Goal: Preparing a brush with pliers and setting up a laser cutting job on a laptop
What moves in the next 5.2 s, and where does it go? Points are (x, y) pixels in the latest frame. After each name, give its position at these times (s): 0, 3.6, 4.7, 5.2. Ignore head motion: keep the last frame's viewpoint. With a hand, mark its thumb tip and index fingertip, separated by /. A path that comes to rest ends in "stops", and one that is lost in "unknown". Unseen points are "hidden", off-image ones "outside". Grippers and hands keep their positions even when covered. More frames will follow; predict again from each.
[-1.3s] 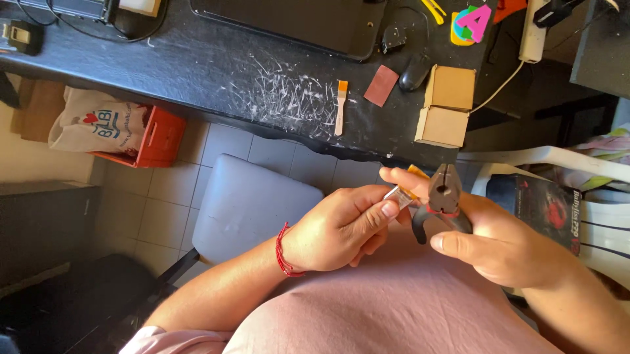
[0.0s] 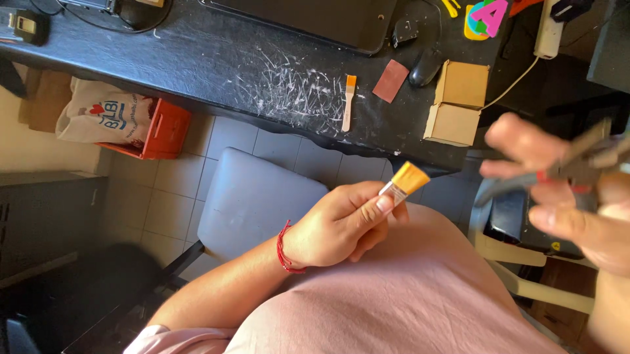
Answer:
wooden brush with orange bristles: (392, 194) hidden outside outside
right hand: (535, 214)/(513, 130) outside unknown

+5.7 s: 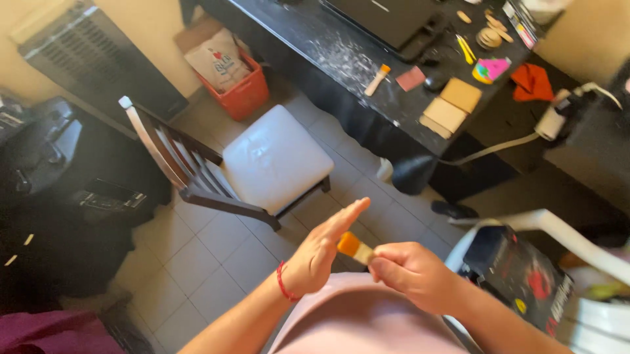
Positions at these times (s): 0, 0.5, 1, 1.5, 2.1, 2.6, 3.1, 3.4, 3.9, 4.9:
wooden brush with orange bristles: (368, 257) (380, 143) (422, 52) (395, 26) outside outside outside outside outside outside
left hand: (333, 244)/(367, 205) (367, 87)/(394, 75) (423, 43)/(426, 44) (384, 9)/(386, 20) outside outside outside outside outside outside
right hand: (369, 259)/(380, 280) (382, 147)/(392, 161) (419, 67)/(417, 79) (412, 40)/(406, 46) outside outside outside outside outside (298, 181)/(302, 178)

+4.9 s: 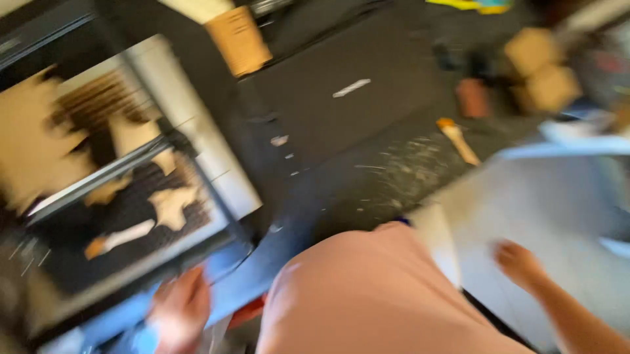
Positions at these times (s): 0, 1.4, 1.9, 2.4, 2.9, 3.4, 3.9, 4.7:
black laptop on cooling pad: (349, 93) (354, 86) (346, 83) (367, 76) (344, 84) (343, 83) (348, 105) (354, 116)
left hand: (195, 279)/(203, 272) (389, 133)/(409, 118) unknown
right hand: (498, 262)/(492, 254) (417, 142)/(402, 128) (421, 140)/(404, 125) (435, 116)/(421, 107) (431, 78)/(434, 56) (435, 81)/(433, 56) (443, 105)/(435, 79) (463, 163)/(463, 154)

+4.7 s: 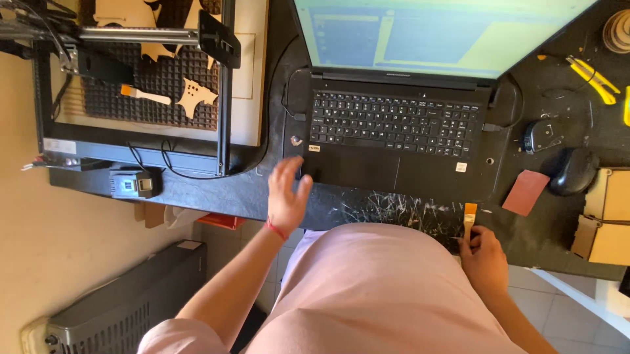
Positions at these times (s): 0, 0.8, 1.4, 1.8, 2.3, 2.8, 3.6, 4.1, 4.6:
wooden brush with orange bristles: (469, 228) (353, 231) (312, 228) (267, 214) (288, 254) (71, 277) (54, 181) (10, 122) (71, 95)
left hand: (306, 178)/(300, 160) (326, 226)/(370, 165) (313, 204)/(334, 190) (316, 210)/(316, 188) (300, 222)/(300, 205) (215, 225)/(202, 198) (127, 107)/(128, 88) (134, 100)/(139, 97) (135, 107)/(135, 92)
right hand: (461, 241)/(470, 233) (400, 222)/(394, 227) (391, 218)/(387, 219) (363, 202)/(340, 211) (374, 217)/(360, 208) (299, 218)/(292, 196) (219, 197)/(226, 184) (170, 136)/(170, 127) (196, 119)/(196, 109)

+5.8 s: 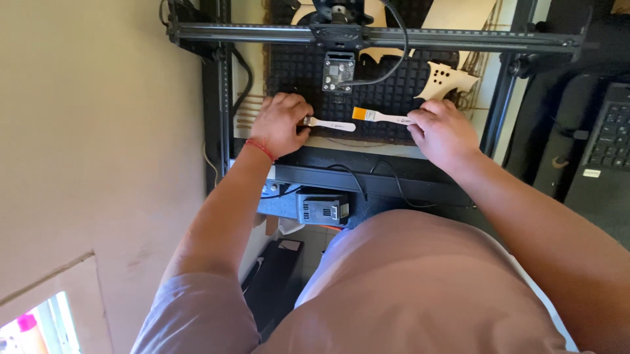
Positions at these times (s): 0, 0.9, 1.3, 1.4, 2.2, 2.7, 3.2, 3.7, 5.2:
wooden brush with orange bristles: (325, 124) (324, 125) (323, 124) (320, 116) (310, 112) (313, 112) (312, 112) (285, 105) (285, 105)
left hand: (307, 132)/(309, 115) (308, 127)/(308, 127) (306, 123)/(307, 119) (304, 115)/(308, 109) (300, 115)/(300, 107) (303, 113)/(304, 106) (304, 114)/(306, 102) (347, 101)/(315, 51) unknown
right hand: (414, 125)/(412, 124) (409, 126)/(411, 124) (413, 120)/(410, 118) (413, 116)/(408, 115) (402, 120)/(399, 114) (405, 121)/(402, 115) (405, 119)/(402, 114) (483, 169)/(476, 157) outside

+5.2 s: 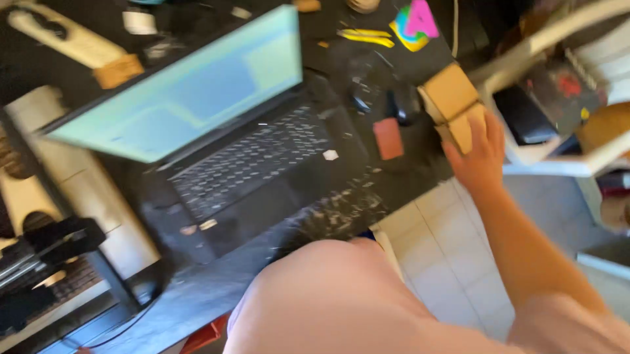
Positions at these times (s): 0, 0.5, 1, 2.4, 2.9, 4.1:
black computer mouse: (404, 101) (404, 101) (404, 101) (396, 111) stops
right hand: (446, 140)/(471, 117) (441, 120)/(465, 87) (419, 133)/(437, 99) (390, 122)/(398, 99) (392, 114)/(393, 93) (392, 114)/(394, 96)

